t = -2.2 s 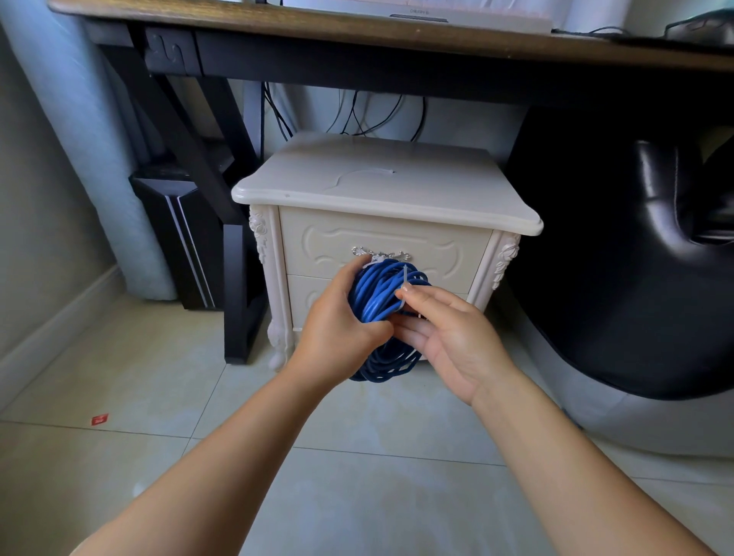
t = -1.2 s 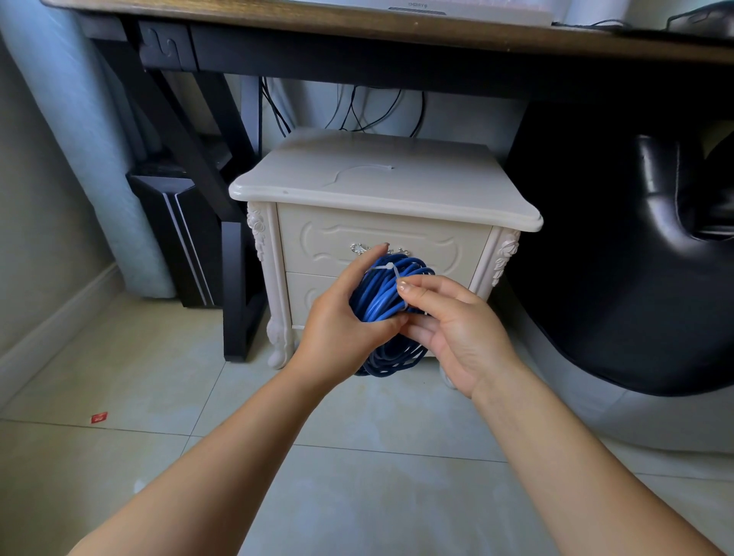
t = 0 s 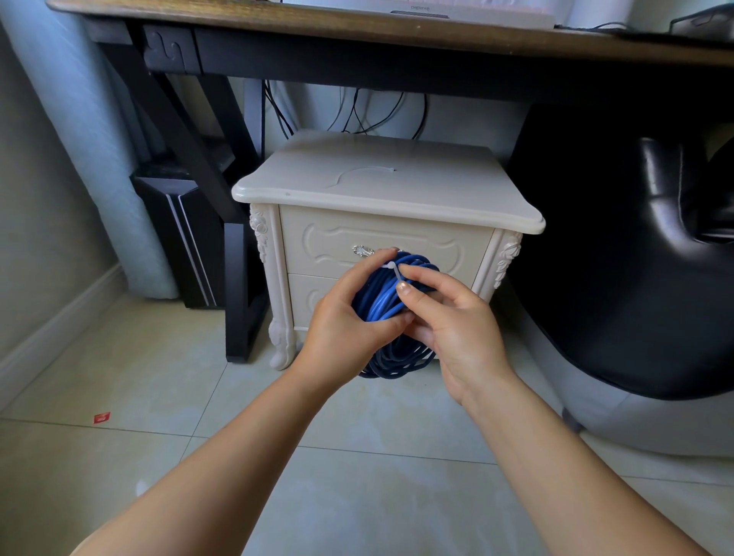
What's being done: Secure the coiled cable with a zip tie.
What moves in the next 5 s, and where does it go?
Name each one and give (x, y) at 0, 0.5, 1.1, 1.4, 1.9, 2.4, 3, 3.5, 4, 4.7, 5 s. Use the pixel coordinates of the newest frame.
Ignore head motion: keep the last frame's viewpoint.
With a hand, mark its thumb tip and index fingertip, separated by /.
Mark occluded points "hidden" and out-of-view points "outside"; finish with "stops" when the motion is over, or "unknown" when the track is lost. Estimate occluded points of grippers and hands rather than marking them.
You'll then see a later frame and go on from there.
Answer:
coiled blue cable: (395, 314) (394, 314) (394, 315) (394, 316) (393, 325) (394, 335) (391, 296) (400, 334) (369, 310) (323, 280) (316, 279)
white zip tie: (395, 269) (392, 268) (397, 278) (396, 284) (396, 291) (386, 287) (345, 264) (381, 376) (376, 351) (347, 303) (343, 302)
left hand: (407, 315)/(397, 251) (408, 314)/(397, 249) (409, 317)/(405, 268) (406, 309)/(401, 268) (407, 314)/(406, 271) (397, 304)/(389, 267) (376, 279)/(348, 240) (385, 333)/(379, 265) (350, 303)/(342, 288) (312, 274)/(303, 269) (305, 274)/(296, 269)
right hand: (399, 288)/(398, 271) (399, 290)/(396, 273) (397, 287)/(400, 278) (405, 279)/(402, 270) (394, 285)/(386, 280) (408, 267)/(403, 250) (399, 305)/(395, 303) (412, 332)/(398, 280) (372, 258)/(359, 220) (326, 192)/(323, 179) (334, 186)/(332, 188)

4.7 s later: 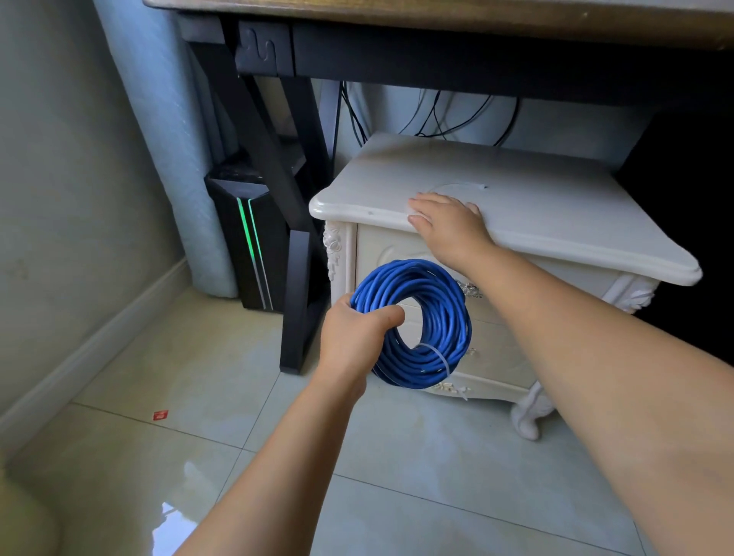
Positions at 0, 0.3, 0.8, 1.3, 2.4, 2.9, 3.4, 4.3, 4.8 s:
coiled blue cable: (411, 323) (404, 323) (425, 349) (463, 367) (470, 365) (484, 377) (501, 404) (496, 427) (498, 434)
white zip tie: (438, 355) (435, 356) (463, 383) (512, 403) (528, 434) (536, 443) (533, 467) (509, 486) (523, 500)
white zip tie: (456, 185) (458, 182) (505, 263) (506, 346) (512, 378) (550, 341) (494, 380) (518, 362) (504, 361)
left hand: (398, 316)/(386, 307) (391, 316)/(381, 308) (412, 339)/(398, 332) (451, 363)/(438, 354) (449, 360)/(446, 352) (466, 376)/(463, 353) (497, 397)/(443, 323) (489, 341)/(502, 332) (498, 363)/(512, 346)
right hand: (414, 213)/(410, 196) (428, 208)/(423, 209) (580, 194)/(581, 201) (624, 310)/(634, 329) (526, 402)/(509, 376) (536, 378)/(531, 380) (514, 378)/(494, 376) (515, 384)/(508, 382) (509, 390)/(501, 396)

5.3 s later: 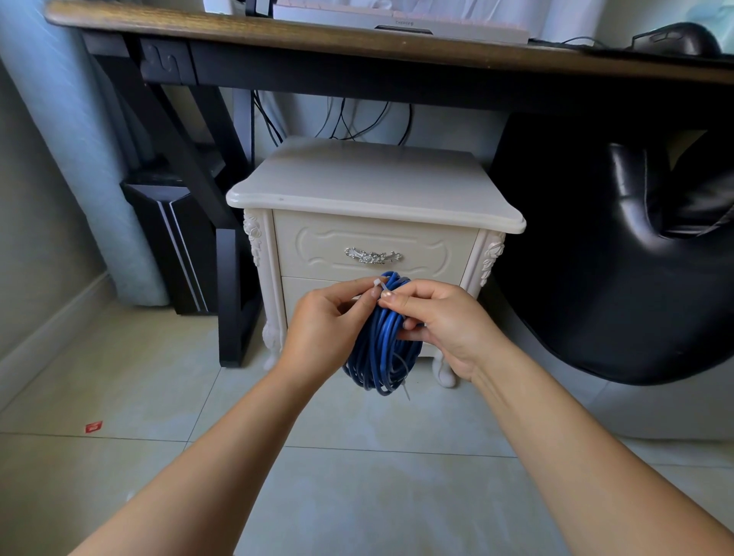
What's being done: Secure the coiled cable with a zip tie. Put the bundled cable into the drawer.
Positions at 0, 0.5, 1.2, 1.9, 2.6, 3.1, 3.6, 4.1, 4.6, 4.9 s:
coiled blue cable: (382, 336) (380, 337) (385, 336) (380, 340) (385, 352) (369, 317) (312, 268) (276, 247) (280, 222) (348, 170)
white zip tie: (403, 375) (405, 374) (404, 374) (383, 388) (387, 401) (396, 364) (358, 318) (354, 305) (378, 284) (415, 224)
white zip tie: (382, 288) (381, 287) (384, 288) (384, 292) (387, 300) (350, 281) (292, 274) (276, 257) (289, 233) (311, 249)
white drawer with silver handle: (374, 250) (374, 250) (374, 250) (374, 250) (374, 250) (374, 250) (374, 250) (359, 252) (373, 319) (373, 319)
left hand: (379, 288)/(389, 277) (376, 289)/(385, 276) (378, 301)/(391, 275) (399, 315)/(389, 277) (396, 313)/(396, 280) (357, 280)/(346, 263) (308, 295)/(297, 281) (294, 280)/(287, 268) (312, 250)/(312, 251) (340, 182)/(347, 214)
right hand: (380, 296)/(380, 303) (376, 297)/(377, 304) (382, 297)/(383, 304) (405, 285)/(400, 280) (382, 283)/(377, 280) (378, 312)/(393, 273) (373, 273)/(371, 254) (364, 281)/(360, 291) (390, 215)/(372, 234) (407, 207)/(396, 227)

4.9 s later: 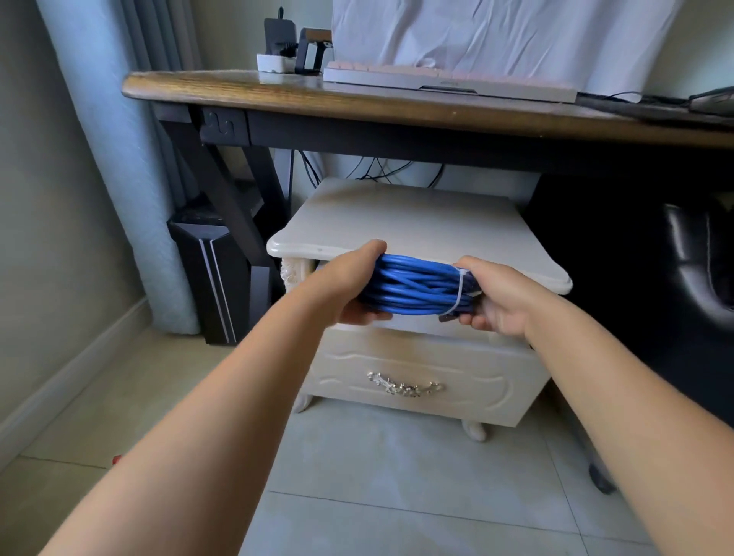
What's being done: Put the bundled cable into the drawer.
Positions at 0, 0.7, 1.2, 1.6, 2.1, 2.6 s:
coiled blue cable: (417, 285) (429, 299) (451, 278) (451, 278) hidden hidden
white zip tie: (460, 291) (434, 331) hidden hidden hidden hidden
white zip tie: (351, 309) (376, 323) (400, 294) hidden hidden hidden
white drawer with silver handle: (407, 375) (407, 375) (413, 359) (412, 321) (413, 303) (419, 302)
left hand: (385, 248)/(390, 278) (402, 299)/(388, 313) (403, 319)/(383, 322) (396, 332)/(390, 301) (406, 327)/(398, 282) (429, 300)/(420, 274)
right hand: (451, 271)/(438, 290) (444, 312)/(441, 322) (450, 328)/(460, 324) (437, 339)/(437, 318) (434, 339)/(431, 299) (451, 302)/(456, 284)

